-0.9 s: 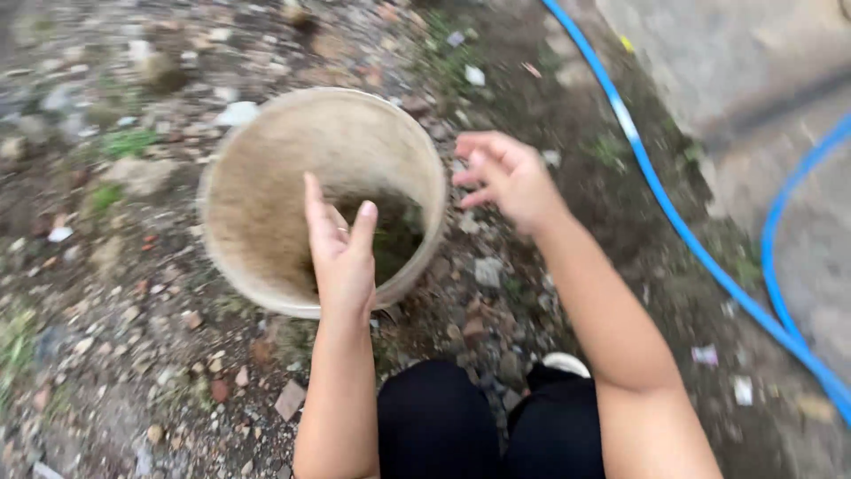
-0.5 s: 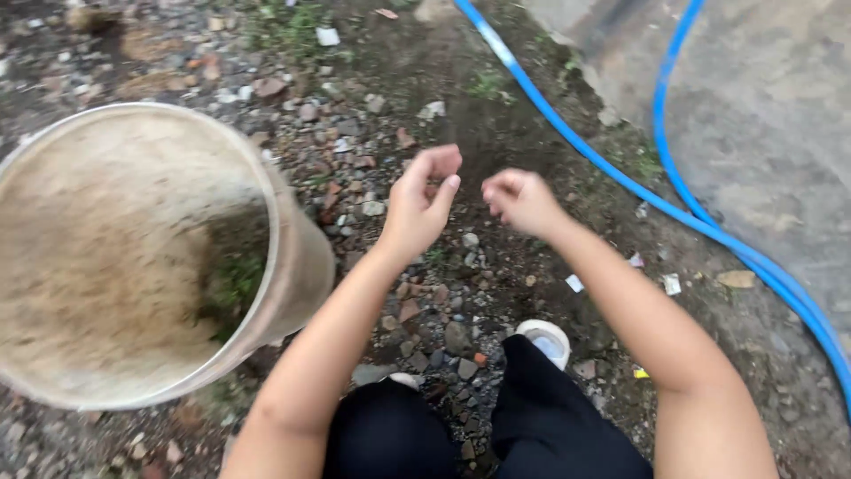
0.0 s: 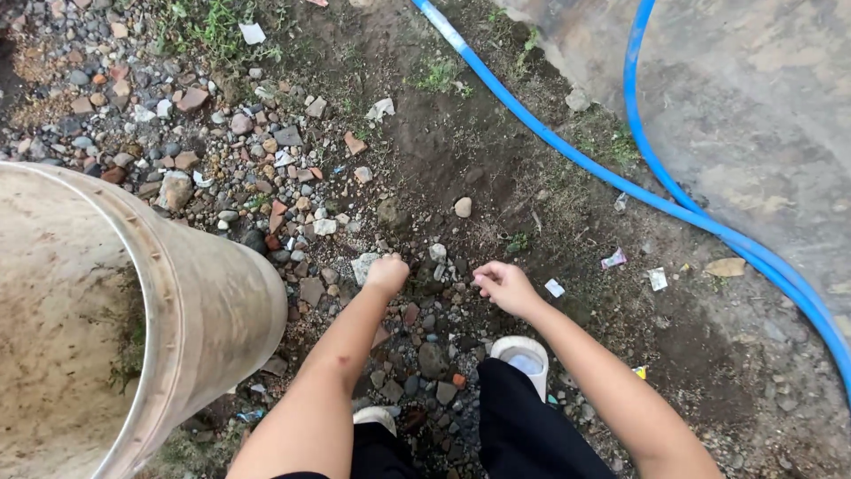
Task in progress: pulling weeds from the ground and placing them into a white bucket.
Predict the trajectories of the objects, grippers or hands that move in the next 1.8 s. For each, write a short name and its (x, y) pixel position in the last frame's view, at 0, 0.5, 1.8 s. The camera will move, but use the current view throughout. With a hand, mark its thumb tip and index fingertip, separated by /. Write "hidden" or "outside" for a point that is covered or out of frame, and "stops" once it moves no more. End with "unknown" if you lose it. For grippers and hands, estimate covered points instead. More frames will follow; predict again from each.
left hand: (396, 274)/(395, 273) (392, 281)/(395, 279) (329, 287)/(324, 290)
right hand: (476, 279)/(473, 276) (417, 290)/(419, 268) (411, 272)/(411, 266)

